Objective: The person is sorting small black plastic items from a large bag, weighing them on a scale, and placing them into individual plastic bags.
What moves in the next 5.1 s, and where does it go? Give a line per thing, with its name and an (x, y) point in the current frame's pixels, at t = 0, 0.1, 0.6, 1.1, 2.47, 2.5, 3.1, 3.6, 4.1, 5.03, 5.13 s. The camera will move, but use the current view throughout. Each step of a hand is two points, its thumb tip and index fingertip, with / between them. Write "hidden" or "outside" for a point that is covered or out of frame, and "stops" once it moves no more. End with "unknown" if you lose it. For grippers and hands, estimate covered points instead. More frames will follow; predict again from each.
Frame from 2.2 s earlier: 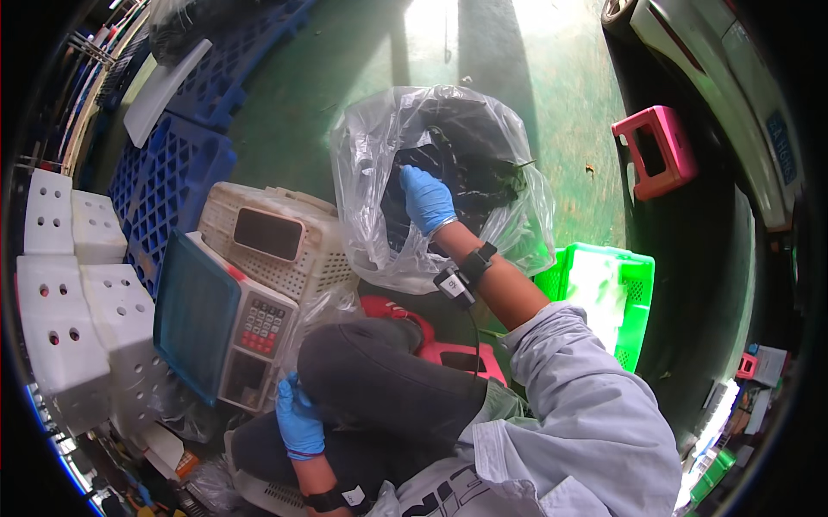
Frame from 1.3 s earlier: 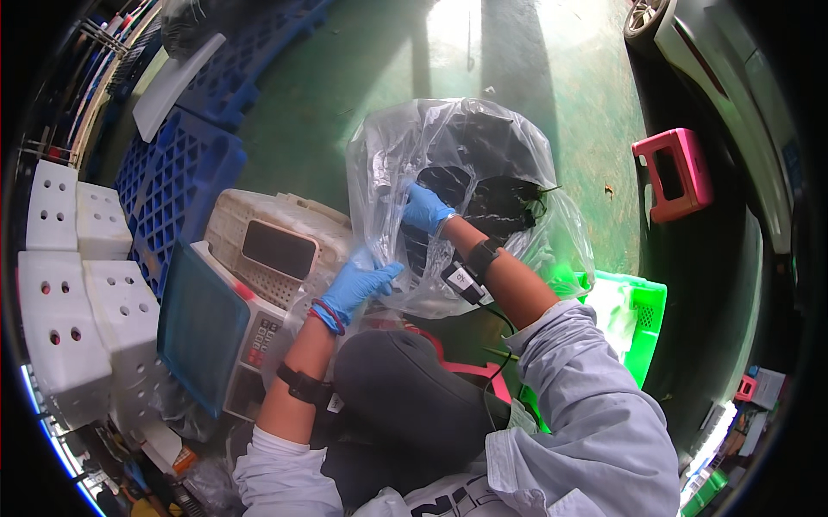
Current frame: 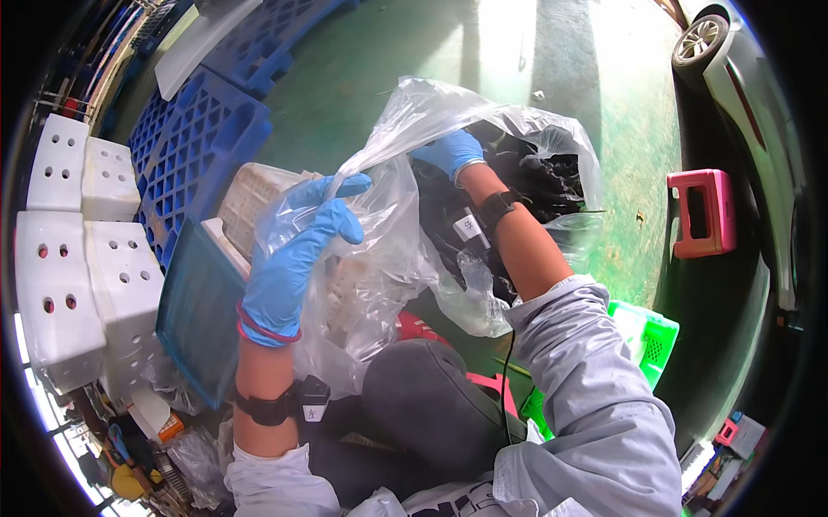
large clear plastic bag of dark peppers: (476, 196) (474, 197) (476, 188) (467, 183) (473, 210) (479, 211) (487, 229) stops
small clear plastic bag: (349, 291) (344, 292) (341, 294) (337, 288) (348, 318) (349, 321) (311, 402) (322, 477) (348, 448) (393, 374) (401, 376)
bunch of long dark peppers: hidden hidden hidden hidden (542, 147) (555, 149) (718, 224) (393, 455) (417, 358) (406, 342) (413, 356)
left hand: (336, 196)/(355, 179) (327, 197)/(349, 180) (331, 194)/(352, 179) (329, 191)/(352, 180) (337, 199)/(351, 176) (331, 204)/(340, 177) (260, 417)/(243, 391) (306, 473)/(286, 455) (344, 483)/(346, 473) (323, 412)/(313, 389) (333, 413)/(332, 392)
right hand: (415, 150)/(427, 118) (411, 159)/(421, 126) (409, 130)/(406, 116) (393, 148)/(388, 128) (583, 111)/(571, 115) (598, 113)/(584, 115) (766, 222)/(760, 204) (342, 424)/(360, 432) (405, 309)/(393, 316) (446, 301)/(448, 292) (449, 323)/(454, 310)

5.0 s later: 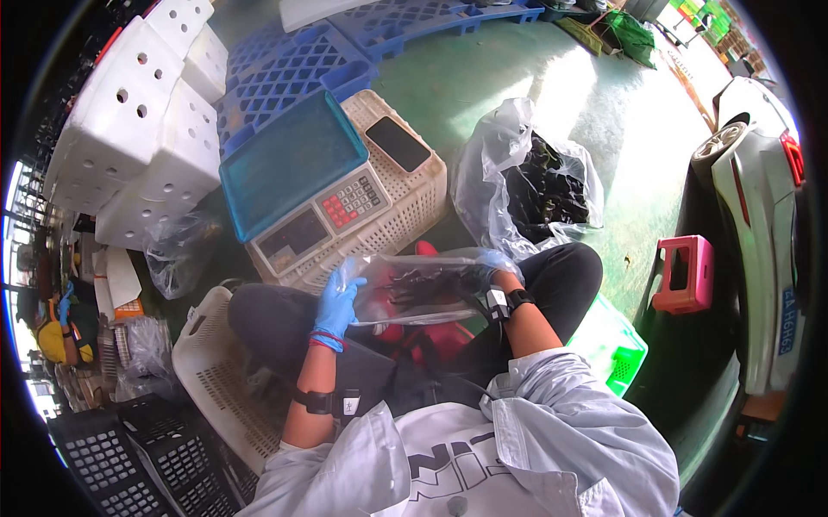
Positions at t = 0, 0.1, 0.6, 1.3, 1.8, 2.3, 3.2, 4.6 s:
large clear plastic bag of dark peppers: (528, 181) (528, 181) (528, 181) (531, 195) (533, 190) (528, 183) (529, 192) (530, 199)
small clear plastic bag: (414, 288) (423, 289) (430, 281) (408, 263) (402, 271) (378, 286) (388, 272) (395, 267)
left hand: (353, 279)/(353, 258) (357, 289)/(363, 273) (370, 279)/(367, 249) (368, 298)/(375, 293) (364, 305)/(369, 299) (366, 292)/(372, 305) (374, 287)/(381, 303) (385, 315)/(387, 308)
right hand: (472, 256)/(474, 253) (473, 266)/(478, 262) (426, 282)/(411, 280) (499, 180)/(519, 163) (520, 168)/(543, 150) (538, 135)/(536, 136) (517, 166)/(520, 164) (494, 164)/(496, 160)

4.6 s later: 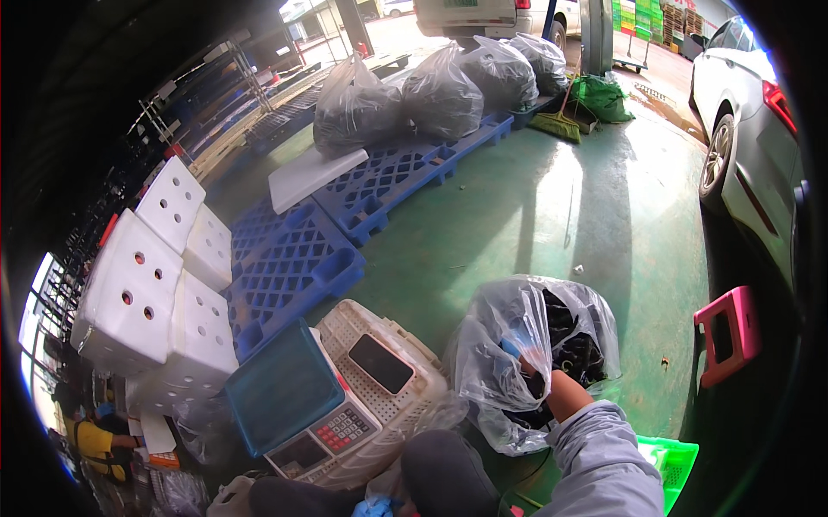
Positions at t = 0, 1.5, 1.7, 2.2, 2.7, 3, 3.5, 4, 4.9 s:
small clear plastic bag: (395, 472) (404, 475) (400, 472) (388, 487) (389, 492) (388, 485) (373, 495) (385, 488) (403, 485)
bunch of long dark peppers: hidden (619, 333) (647, 330) (414, 471) (421, 451) (380, 482) (376, 498) (393, 483) (413, 479)
left hand: (389, 513)/(391, 506) (365, 486)/(372, 472) (357, 489)/(364, 475) (352, 496)/(337, 475) (361, 502)/(343, 476) (354, 501)/(333, 472) (348, 506)/(326, 475) outside/(338, 486) (358, 514)/(344, 482)
right hand: (488, 337)/(490, 330) (645, 299)/(641, 302) (692, 291)/(678, 292) (444, 432)/(423, 426) (422, 423)/(436, 415) (376, 497)/(368, 474) (393, 493)/(388, 484) (414, 471)/(403, 453) (453, 462)/(443, 458)

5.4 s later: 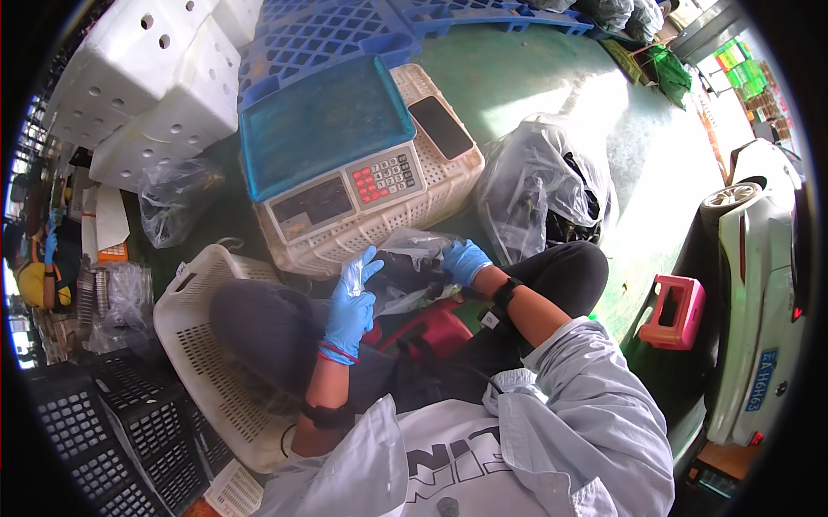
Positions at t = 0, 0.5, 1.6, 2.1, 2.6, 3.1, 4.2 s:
small clear plastic bag: (411, 271) (409, 273) (422, 259) (418, 268) (433, 265) (422, 268) (406, 253)
left hand: (369, 293)/(367, 246) (364, 292)/(357, 241) (347, 293)/(350, 242) (361, 297)/(361, 247) (361, 295)/(360, 244) (350, 289)/(351, 248) (359, 266)/(355, 249)
right hand: (452, 266)/(446, 260) (431, 243)/(425, 233) (479, 243)/(488, 237) (422, 263)/(410, 261) (369, 298)/(363, 284) (412, 273)/(402, 258) (546, 268)/(553, 255)

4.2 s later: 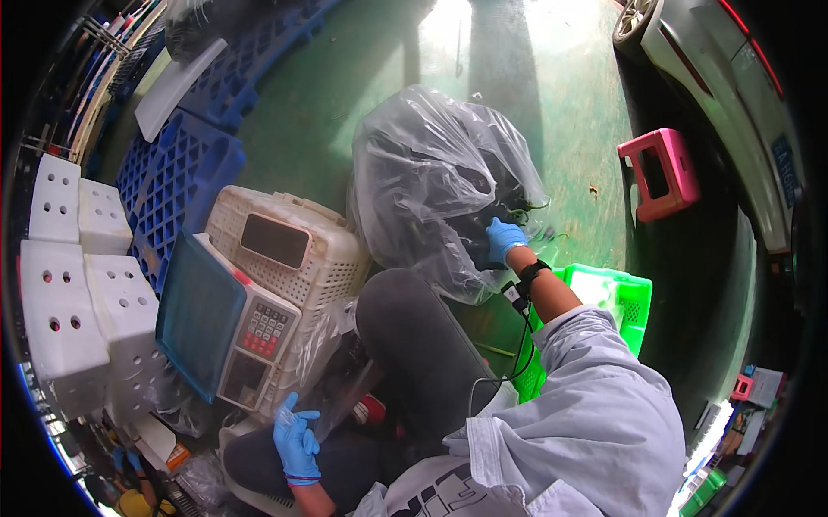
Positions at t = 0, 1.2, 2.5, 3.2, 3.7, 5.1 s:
small clear plastic bag: (330, 368) (335, 366) (342, 362) (342, 361) (343, 363) (350, 357)
bunch of long dark peppers: hidden (526, 222) (480, 88) (599, 138) (653, 129) (346, 358)
left hand: (298, 413)/(291, 394) (300, 419)/(293, 400) (308, 427)/(286, 400) (307, 423)/(286, 394) (305, 425)/(287, 398) (301, 438)/(273, 413)
right hand: (489, 249)/(489, 229) (524, 203)/(520, 187) (482, 95)/(490, 72) (604, 134)/(606, 127) (651, 134)/(657, 128) (377, 345)/(363, 322)

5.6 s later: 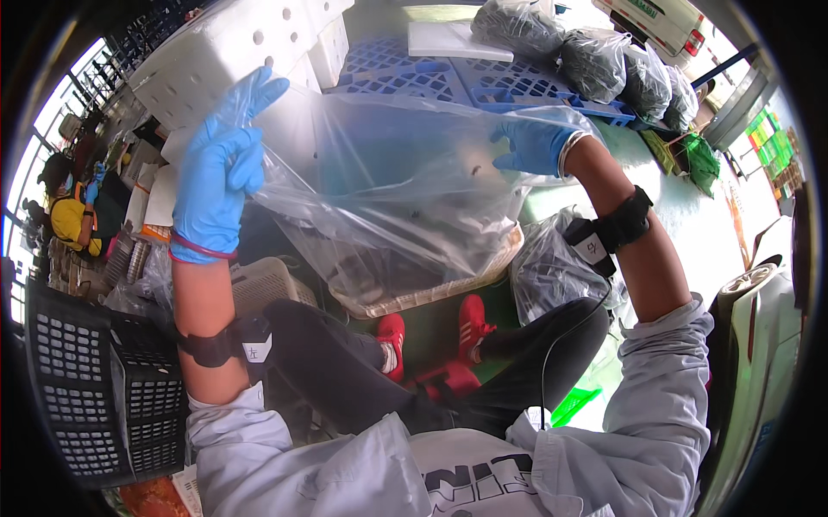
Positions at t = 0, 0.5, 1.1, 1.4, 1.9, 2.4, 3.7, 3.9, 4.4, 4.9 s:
small clear plastic bag: (401, 187) (397, 168) (396, 172) (395, 170) (395, 170) (395, 170) (399, 169) (381, 168) (394, 175) (395, 165)
bunch of long dark peppers: hidden hidden hidden hidden hidden (575, 332) (635, 205) (422, 159) (401, 179) hidden
left hand: (254, 137)/(269, 80) (317, 186)/(317, 131) (273, 190)/(279, 170) (244, 233)/(248, 221) (279, 262)/(284, 259) (278, 260)/(282, 256) (322, 189)/(279, 165) (312, 168)/(308, 147) (329, 195)/(310, 152) (312, 187)/(280, 162)
right hand: (504, 162)/(503, 140) (446, 150)/(435, 126) (463, 214)/(444, 206) (535, 243)/(522, 236) (594, 333)/(592, 328) (570, 326)/(569, 329) (661, 204)/(686, 191) (430, 145)/(432, 124) (440, 182)/(429, 147) (448, 169)/(424, 149)

